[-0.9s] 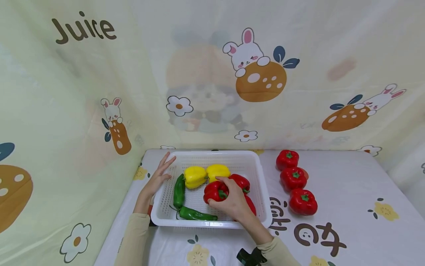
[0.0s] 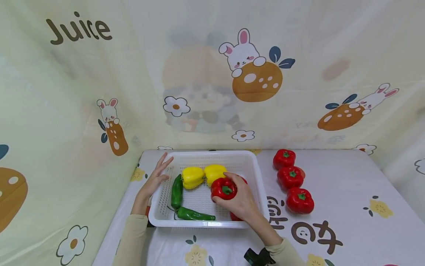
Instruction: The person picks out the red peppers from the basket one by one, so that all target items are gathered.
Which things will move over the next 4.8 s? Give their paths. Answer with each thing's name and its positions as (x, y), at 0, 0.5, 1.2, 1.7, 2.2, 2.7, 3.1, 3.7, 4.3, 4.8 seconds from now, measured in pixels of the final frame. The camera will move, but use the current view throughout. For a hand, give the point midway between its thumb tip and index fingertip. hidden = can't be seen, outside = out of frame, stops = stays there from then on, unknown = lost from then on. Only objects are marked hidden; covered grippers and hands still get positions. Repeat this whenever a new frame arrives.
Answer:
red bell pepper: (224, 190) (230, 190) (240, 187) (246, 180) (251, 173) (260, 167) (274, 159) (295, 146) (306, 144) (308, 152)
right hand: (226, 184) (231, 185) (242, 180) (248, 174) (254, 167) (263, 160) (277, 151) (298, 138) (307, 136) (310, 145)

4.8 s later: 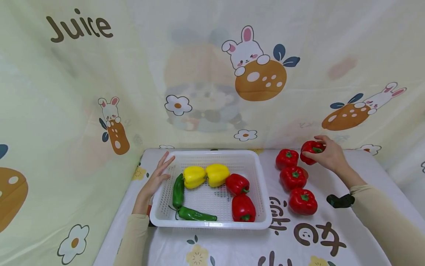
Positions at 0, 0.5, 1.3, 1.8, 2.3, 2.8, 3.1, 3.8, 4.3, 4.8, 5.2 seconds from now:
red bell pepper: (312, 152) (311, 159) (309, 163) stops
right hand: (313, 145) (312, 152) (309, 157) (311, 156) (315, 154) (318, 153) (310, 150) (275, 154) (255, 160) (242, 168) (240, 173)

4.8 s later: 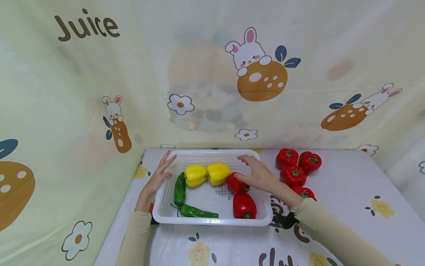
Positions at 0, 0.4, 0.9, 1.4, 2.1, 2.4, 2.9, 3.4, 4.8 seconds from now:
red bell pepper: (237, 183) (237, 183) (234, 181) (232, 181) (235, 177) (236, 177) (238, 173) (244, 168) (289, 152)
right hand: (243, 167) (241, 171) (239, 179) (238, 180) (238, 175) (238, 176) (240, 171) (246, 164) (290, 148)

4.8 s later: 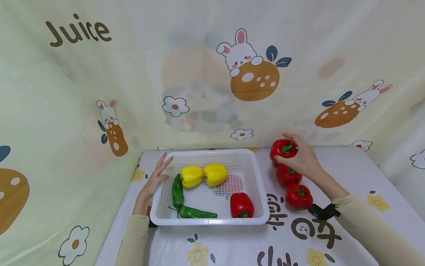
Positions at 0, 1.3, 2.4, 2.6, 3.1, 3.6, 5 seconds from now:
red bell pepper: (284, 151) (317, 165) (316, 176) stops
right hand: (285, 146) (316, 160) (315, 171) (316, 171) (316, 170) (318, 162) (276, 169)

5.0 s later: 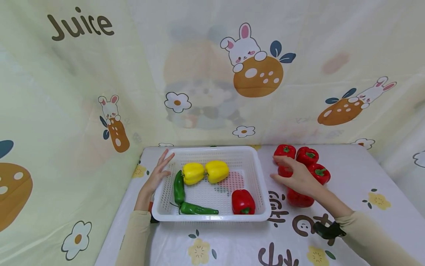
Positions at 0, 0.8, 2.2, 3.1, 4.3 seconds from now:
red bell pepper: (243, 202) (243, 202) (239, 202) (235, 200) (246, 182)
right hand: (278, 166) (246, 176) (239, 199) (236, 191) (255, 170)

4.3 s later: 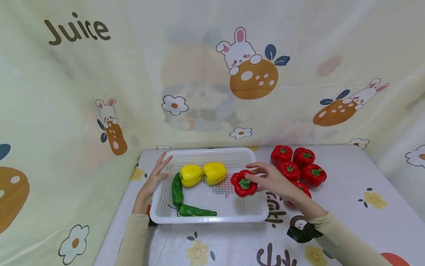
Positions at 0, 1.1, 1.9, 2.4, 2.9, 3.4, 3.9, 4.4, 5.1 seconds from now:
red bell pepper: (244, 183) (290, 167) (314, 172) (317, 177) (321, 180) (322, 183) (321, 190) (318, 193) (316, 195)
right hand: (252, 171) (301, 154) (323, 162) (327, 167) (330, 170) (332, 174) (329, 181) (328, 183) (326, 184)

